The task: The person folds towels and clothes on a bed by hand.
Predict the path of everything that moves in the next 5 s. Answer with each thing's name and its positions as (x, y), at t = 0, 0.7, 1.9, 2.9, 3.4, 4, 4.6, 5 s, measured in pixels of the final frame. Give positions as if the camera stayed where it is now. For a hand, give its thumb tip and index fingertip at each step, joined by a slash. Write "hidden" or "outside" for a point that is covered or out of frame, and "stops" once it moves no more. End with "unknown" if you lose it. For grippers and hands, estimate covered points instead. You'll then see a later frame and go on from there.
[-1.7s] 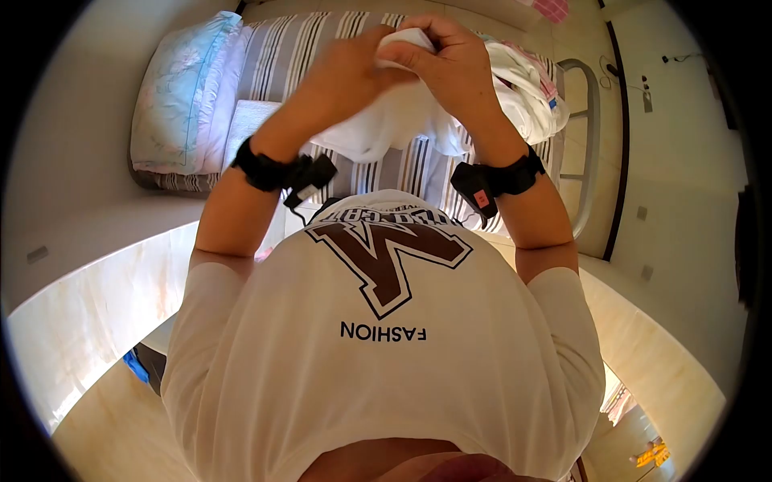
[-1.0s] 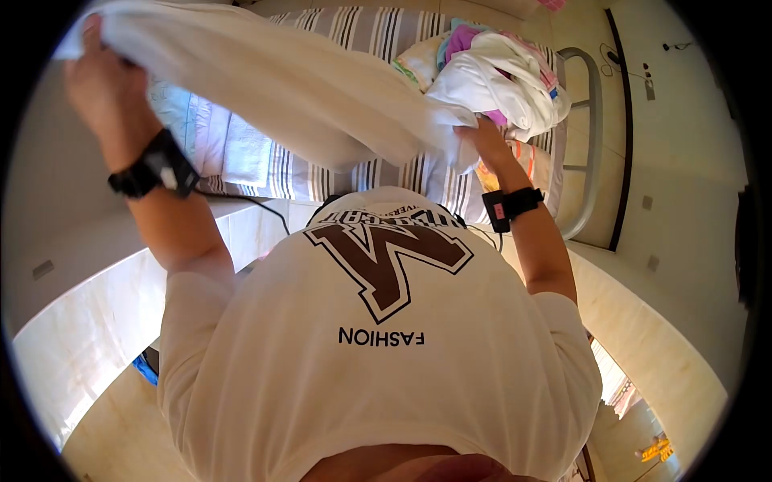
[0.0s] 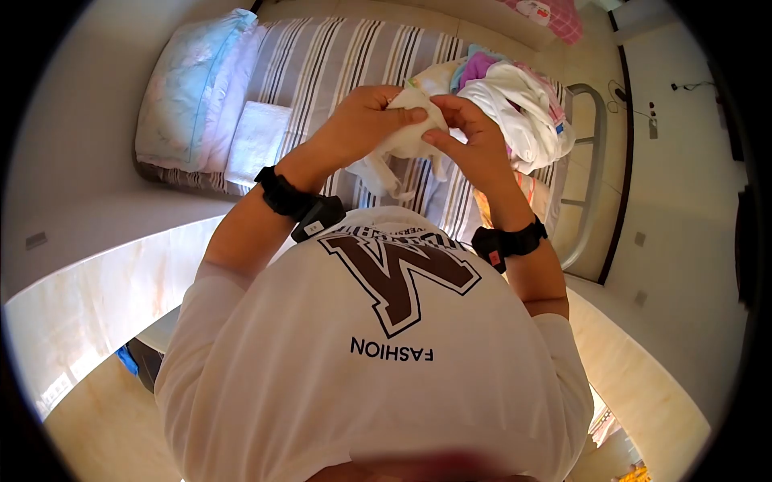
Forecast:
thin white cloth: (404, 135) (388, 118) (412, 159) (430, 137) (453, 160) (461, 164) (462, 184) (451, 169)
left hand: (420, 114)/(424, 113) (385, 66)/(389, 69) (427, 131)/(434, 125) (338, 92)/(340, 77) (405, 156)/(399, 136) (356, 169)/(347, 159) (324, 171)/(319, 161) (302, 153)/(309, 142)
right hand: (427, 133)/(430, 107) (444, 137)/(448, 128) (439, 151)/(445, 138) (609, 147)/(618, 125) (618, 168)/(632, 139) (675, 174)/(671, 160) (733, 241)/(729, 234) (681, 199)/(681, 193)

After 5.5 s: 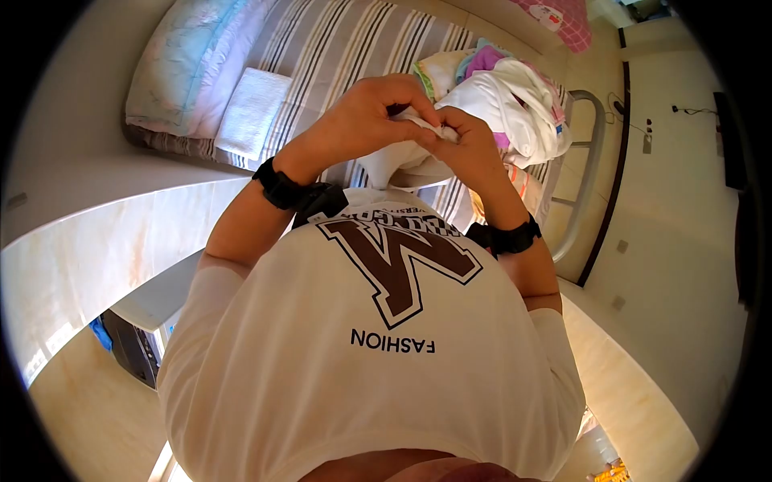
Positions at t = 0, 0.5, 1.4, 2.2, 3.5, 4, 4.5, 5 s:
thin white cloth: (404, 159) (410, 146) (475, 140) (444, 112) (437, 135) (419, 135) (432, 134) (440, 137)
left hand: (423, 139)/(429, 129) (408, 130)/(416, 112) (228, 63)/(235, 56) (421, 82)/(425, 89) (403, 129)/(397, 124) (402, 124)/(396, 123) (394, 135)/(392, 129) (409, 156)/(402, 148)
right hand: (419, 144)/(422, 125) (423, 131)/(425, 123) (566, 123)/(559, 127) (500, 103)/(499, 90) (486, 134)/(489, 126) (443, 158)/(446, 136) (477, 136)/(481, 125) (480, 126)/(484, 121)

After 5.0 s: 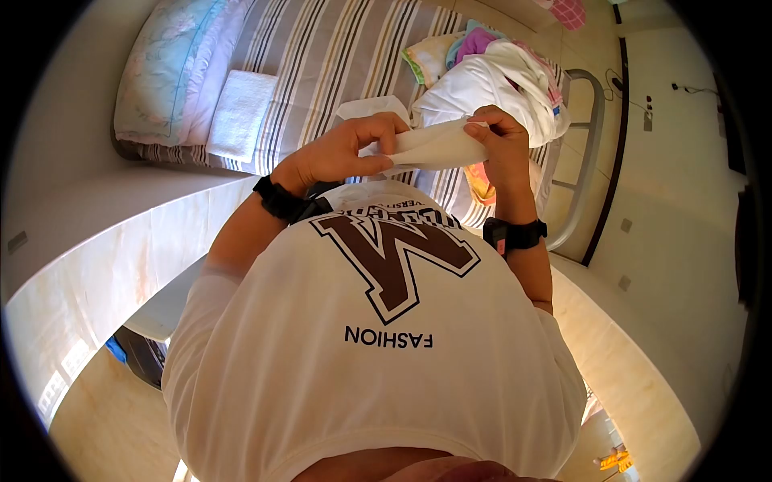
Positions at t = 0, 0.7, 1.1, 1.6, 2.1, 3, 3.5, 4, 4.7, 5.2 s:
thin white cloth: (425, 145) (422, 148) (430, 145) (429, 142) (425, 146) (404, 168) (409, 157) (432, 152) (444, 148) (464, 140)
left hand: (392, 169)/(384, 161) (395, 137)/(404, 139) (405, 150)/(415, 140) (390, 140)/(386, 139) (393, 146)/(395, 140) (413, 157)/(411, 149) (392, 156)/(387, 147) (388, 180)/(381, 164) (377, 164)/(372, 151) (344, 179)/(337, 168)
right hand: (467, 128)/(472, 122) (457, 144)/(461, 134) (469, 134)/(473, 122) (474, 128)/(478, 119) (467, 127)/(469, 122) (415, 157)/(422, 137) (432, 157)/(436, 144) (483, 139)/(485, 130) (534, 149)/(538, 136) (634, 140)/(638, 139)

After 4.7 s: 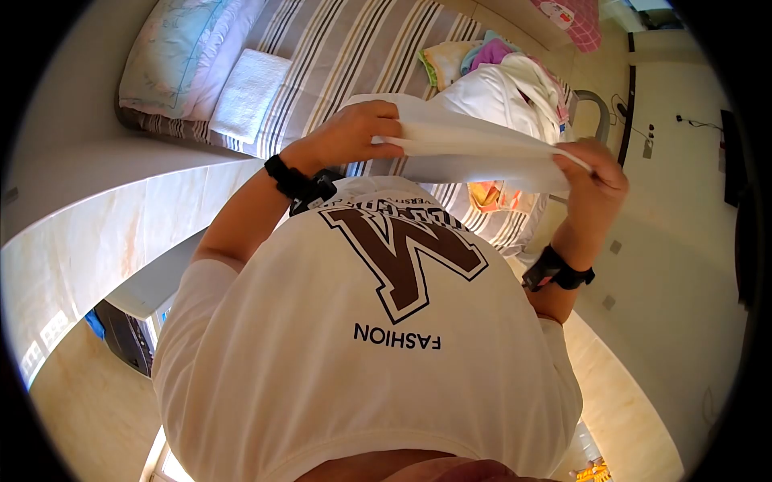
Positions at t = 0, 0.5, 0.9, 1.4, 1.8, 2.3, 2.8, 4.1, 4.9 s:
thin white cloth: (470, 145) (488, 141) (490, 138) (496, 214) (507, 183) (487, 167) (472, 125) (421, 148) (400, 112)
left hand: (397, 154)/(394, 140) (359, 166)/(352, 153) (341, 169)/(339, 156) (378, 175)/(384, 172) (370, 175)/(366, 175) (331, 147)/(329, 143) (374, 105)/(377, 97) (410, 125)/(424, 121) (187, 49)/(190, 42)
right hand: (557, 156)/(563, 145) (643, 161)/(647, 161) (658, 188)/(659, 185) (594, 344)/(617, 327) (666, 232)/(666, 230) (640, 195)/(641, 194) (555, 133)/(561, 123) (425, 143)/(422, 131) (569, 187)/(574, 177)

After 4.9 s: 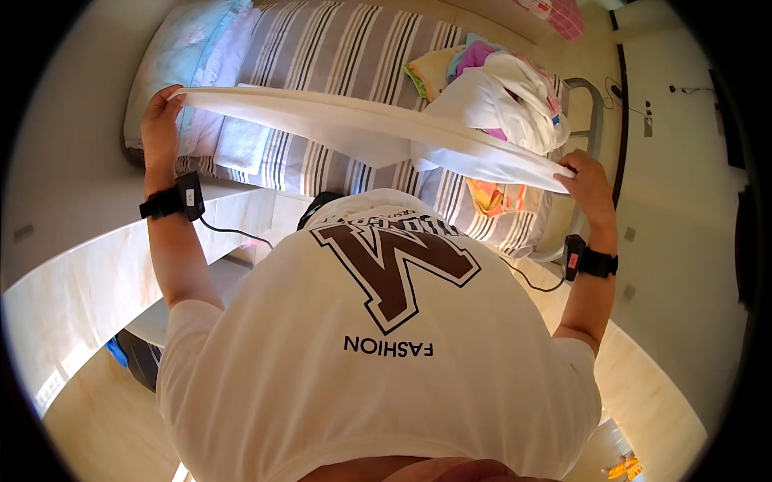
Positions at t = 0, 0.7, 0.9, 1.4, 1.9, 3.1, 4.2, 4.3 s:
thin white cloth: (374, 130) (425, 122) (401, 148) (407, 155) (402, 157) (402, 148) (453, 128) (455, 116)
left hand: (178, 95)/(179, 88) (147, 92)/(152, 84) (217, 64)/(226, 49) (408, 135)/(409, 127) (409, 128)/(413, 122) (408, 116)/(418, 104) (272, 133)/(272, 118) (262, 122)/(264, 118)
right hand: (559, 177)/(563, 166) (582, 157)/(587, 147) (521, 133)/(524, 117) (433, 137)/(440, 113) (430, 143)/(438, 129) (428, 146)/(429, 135) (642, 169)/(645, 161) (645, 167)/(646, 160)

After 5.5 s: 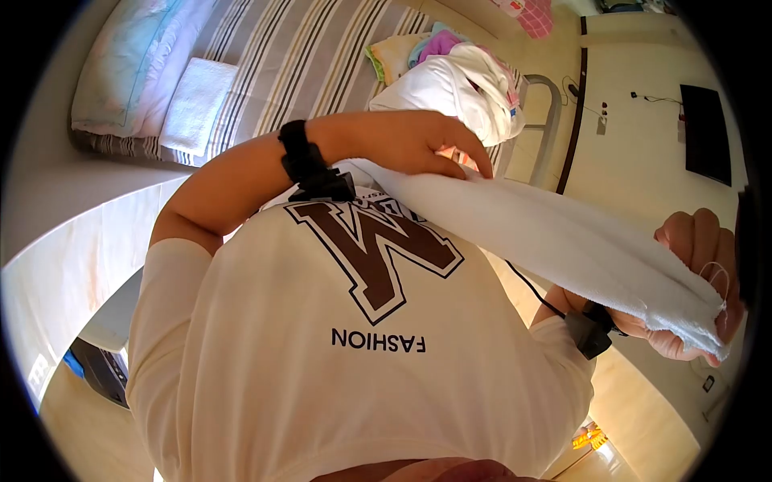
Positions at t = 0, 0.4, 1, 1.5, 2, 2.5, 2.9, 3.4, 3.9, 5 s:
thin white cloth: (531, 229) (536, 226) (533, 209) (520, 169) (525, 158) (517, 145) (498, 129) (502, 150) (504, 194) (499, 177)
left hand: (460, 174)/(483, 168) (445, 170)/(456, 165) (436, 155)/(443, 145) (416, 118)/(431, 110) (409, 111)/(425, 102) (414, 147)/(416, 141) (393, 118)/(387, 113) (380, 114)/(388, 102) (369, 127)/(376, 122) (349, 114)/(365, 107)
right hand: (716, 338)/(707, 305) (713, 338)/(707, 305) (712, 344)/(709, 303) (725, 270)/(726, 250) (716, 255)/(715, 240) (674, 167)/(669, 154) (647, 163)/(643, 156) (677, 212)/(675, 200) (702, 277)/(697, 259) (705, 286)/(701, 272)

